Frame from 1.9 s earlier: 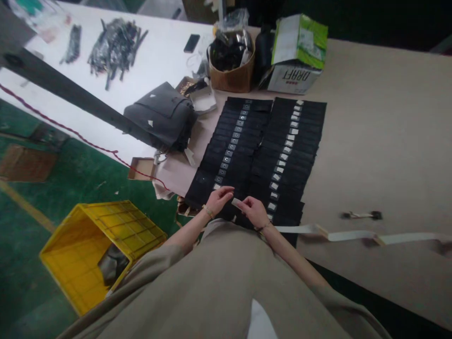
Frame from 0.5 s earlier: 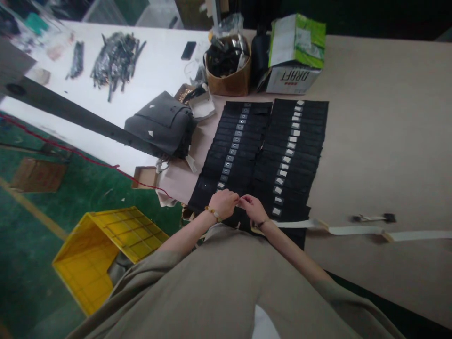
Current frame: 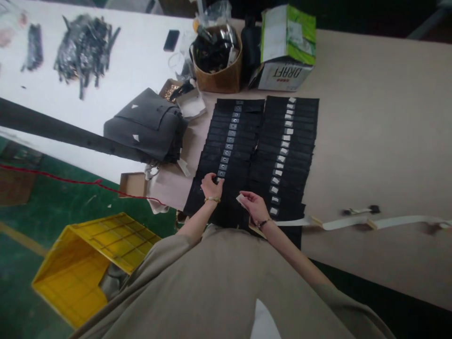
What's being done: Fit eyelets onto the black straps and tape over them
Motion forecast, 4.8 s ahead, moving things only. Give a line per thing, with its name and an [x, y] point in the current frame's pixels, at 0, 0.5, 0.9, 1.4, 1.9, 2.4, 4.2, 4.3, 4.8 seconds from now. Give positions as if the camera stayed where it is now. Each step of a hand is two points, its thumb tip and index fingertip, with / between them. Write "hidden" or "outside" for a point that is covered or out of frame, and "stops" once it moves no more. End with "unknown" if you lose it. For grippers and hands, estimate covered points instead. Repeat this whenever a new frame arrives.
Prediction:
long strip of white double-sided tape: [305, 222] [311, 226] [302, 220] [307, 215] [304, 221] [304, 209] [306, 211] [308, 208] [313, 211]
left hand: [223, 180]/[220, 177] [236, 206]/[236, 205] [222, 175]/[222, 176] [243, 191]/[243, 189] [239, 189]/[240, 192] [230, 168]/[226, 163] unknown
right hand: [240, 197]/[240, 196] [238, 206]/[238, 207] [244, 191]/[243, 194] [241, 192]/[244, 195] [244, 189]/[244, 193] [245, 186]/[246, 186] [259, 183]/[257, 185] [256, 182]/[255, 182] [253, 184]/[250, 186]

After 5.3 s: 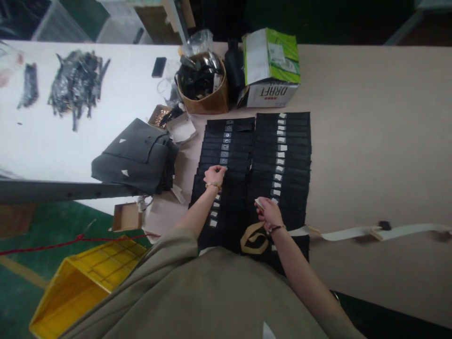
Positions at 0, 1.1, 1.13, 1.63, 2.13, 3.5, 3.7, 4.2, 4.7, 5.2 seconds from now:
long strip of white double-sided tape: [307, 231] [308, 231] [308, 230] [310, 239] [305, 233] [304, 218] [308, 224] [317, 243] [313, 233] [316, 240]
left hand: [227, 171]/[226, 172] [226, 162]/[225, 163] [225, 161]/[223, 162] [248, 214]/[249, 209] [230, 158]/[228, 158] [226, 146]/[222, 142] [247, 170]/[247, 167] [226, 158]/[226, 160] [234, 150]/[229, 144] [258, 219]/[256, 219]
right hand: [258, 199]/[258, 201] [259, 200]/[258, 201] [258, 200]/[258, 201] [247, 211]/[248, 214] [260, 201]/[259, 203] [261, 197]/[261, 195] [257, 199]/[256, 200] [264, 213]/[263, 216] [263, 206]/[262, 209] [258, 212]/[258, 214]

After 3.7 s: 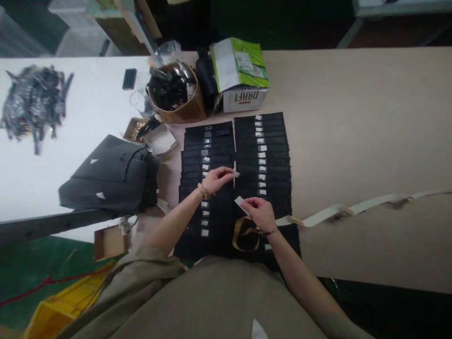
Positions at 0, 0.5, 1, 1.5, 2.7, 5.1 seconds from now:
long strip of white double-sided tape: [291, 219] [301, 237] [297, 228] [300, 234] [262, 154] [315, 237]
left hand: [230, 175]/[229, 171] [209, 165]/[208, 166] [216, 155]/[210, 150] [245, 223]/[243, 223] [209, 147]/[206, 146] [243, 161]/[243, 157]
right hand: [242, 202]/[242, 203] [250, 216]/[250, 218] [249, 208]/[248, 211] [245, 215]/[245, 217] [218, 154]/[217, 156] [262, 208]/[261, 212]

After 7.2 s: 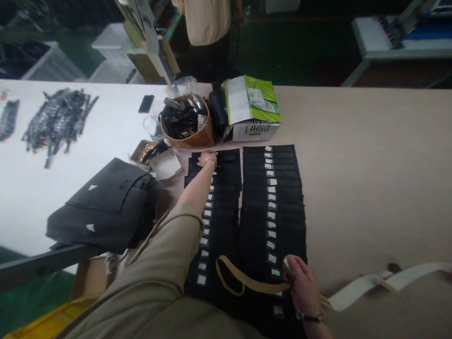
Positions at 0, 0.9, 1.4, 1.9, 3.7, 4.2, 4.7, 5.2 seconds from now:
long strip of white double-sided tape: [338, 301] [342, 300] [353, 308] [367, 315] hidden hidden outside outside
batch of black fabric panels with taped straps: [273, 215] [273, 215] [273, 215] [273, 215] [273, 215] [273, 215] [273, 215] [267, 225]
left hand: [217, 150]/[215, 151] [219, 177]/[216, 164] [215, 203]/[212, 187] [212, 233]/[207, 215] outside outside [279, 338]/[272, 319] [265, 299]/[264, 285]
right hand: [287, 254]/[286, 258] [289, 269]/[289, 273] [290, 299]/[288, 302] outside unknown

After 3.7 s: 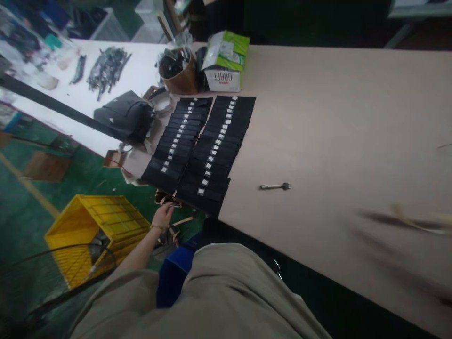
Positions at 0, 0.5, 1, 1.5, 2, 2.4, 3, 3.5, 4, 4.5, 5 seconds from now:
batch of black fabric panels with taped straps: [219, 151] [219, 151] [219, 151] [217, 151] [219, 154] [220, 150] [220, 150] [222, 146] [223, 144] stops
left hand: [172, 208]/[173, 205] [194, 241]/[195, 237] [194, 196]/[196, 191] [195, 182]/[198, 177] [199, 167]/[202, 165] [200, 159]/[204, 157] [204, 157]/[207, 156] [207, 148]/[211, 144] [211, 141]/[214, 138] [216, 133]/[220, 127] [215, 136]/[219, 133]

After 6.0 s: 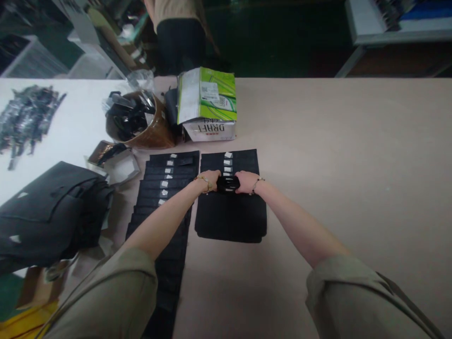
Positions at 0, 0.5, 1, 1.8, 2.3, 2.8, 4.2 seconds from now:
batch of black fabric panels with taped straps: [230, 197] [230, 236] [232, 236] [232, 222] [230, 221] [235, 281] hidden
left hand: [216, 192]/[219, 180] [218, 230]/[220, 221] [218, 225]/[221, 214] [221, 203]/[224, 185] [223, 199]/[226, 191] [231, 248]/[241, 241] unknown
right hand: [236, 194]/[234, 181] [239, 240]/[238, 222] [240, 233]/[235, 214] [231, 196]/[233, 185] [231, 187]/[232, 185] [235, 281]/[251, 244] unknown

